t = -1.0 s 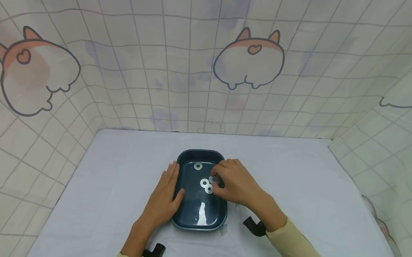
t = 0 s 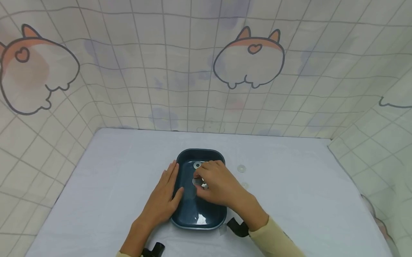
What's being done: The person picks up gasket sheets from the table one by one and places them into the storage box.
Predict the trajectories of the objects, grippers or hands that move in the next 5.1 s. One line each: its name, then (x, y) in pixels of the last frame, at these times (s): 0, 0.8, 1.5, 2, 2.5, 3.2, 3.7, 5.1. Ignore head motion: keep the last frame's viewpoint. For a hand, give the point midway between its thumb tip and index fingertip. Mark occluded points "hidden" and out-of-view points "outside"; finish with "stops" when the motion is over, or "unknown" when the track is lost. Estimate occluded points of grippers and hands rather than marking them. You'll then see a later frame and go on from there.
silver metal washer gasket: (198, 182) (194, 192) stops
right hand: (196, 180) (214, 175) (233, 178) (237, 182) (241, 184) (242, 185) stops

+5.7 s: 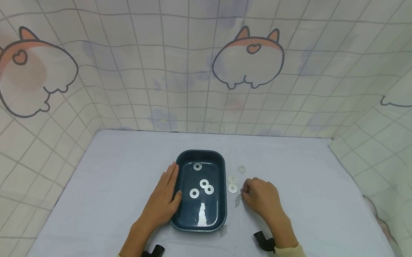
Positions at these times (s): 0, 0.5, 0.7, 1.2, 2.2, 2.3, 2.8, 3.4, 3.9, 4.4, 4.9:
silver metal washer gasket: (245, 189) (245, 191) (245, 191) (245, 192) (244, 193) (244, 193) (244, 190) (240, 183) (236, 181) (230, 178) (219, 182)
right hand: (242, 189) (241, 190) (242, 189) (242, 191) (242, 192) (242, 192) (242, 189) (238, 182) (233, 181) (228, 177) (219, 181)

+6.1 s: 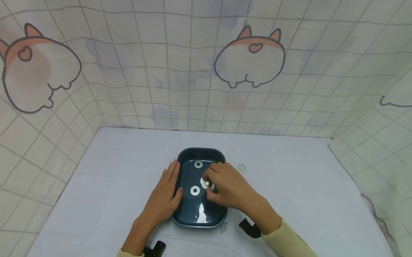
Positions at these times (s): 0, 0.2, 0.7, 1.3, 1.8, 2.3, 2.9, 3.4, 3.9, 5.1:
silver metal washer gasket: (207, 183) (205, 187) (204, 202) stops
right hand: (206, 182) (204, 183) (214, 176) (231, 168) (233, 174) (229, 180) (227, 184) (229, 185) (230, 186) (233, 188)

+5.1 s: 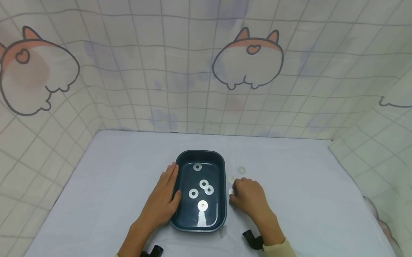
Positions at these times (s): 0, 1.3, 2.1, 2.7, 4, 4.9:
right hand: (232, 191) (225, 188) (229, 192) (230, 196) (235, 188) (231, 182)

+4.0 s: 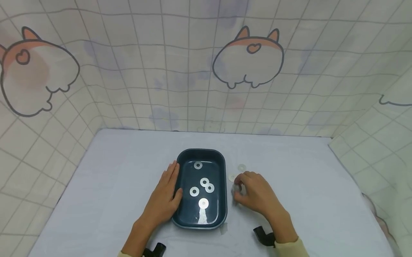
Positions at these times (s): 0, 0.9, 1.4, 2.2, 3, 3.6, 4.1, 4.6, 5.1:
silver metal washer gasket: (237, 188) (233, 183) (225, 181) (211, 181) (201, 177) (195, 176) stops
right hand: (235, 186) (231, 181) (223, 179) (210, 179) (199, 176) (194, 173) (205, 173) (223, 171) (233, 172)

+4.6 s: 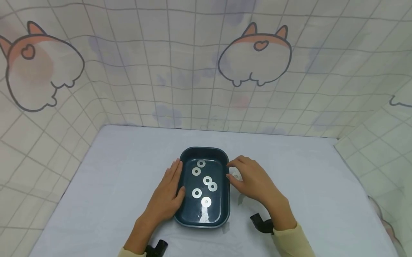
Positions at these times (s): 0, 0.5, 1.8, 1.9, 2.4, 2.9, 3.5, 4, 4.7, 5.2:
right hand: (226, 170) (237, 171) (232, 175) (232, 175) (234, 175) (235, 175) (235, 178) (236, 179) (238, 177) (241, 174)

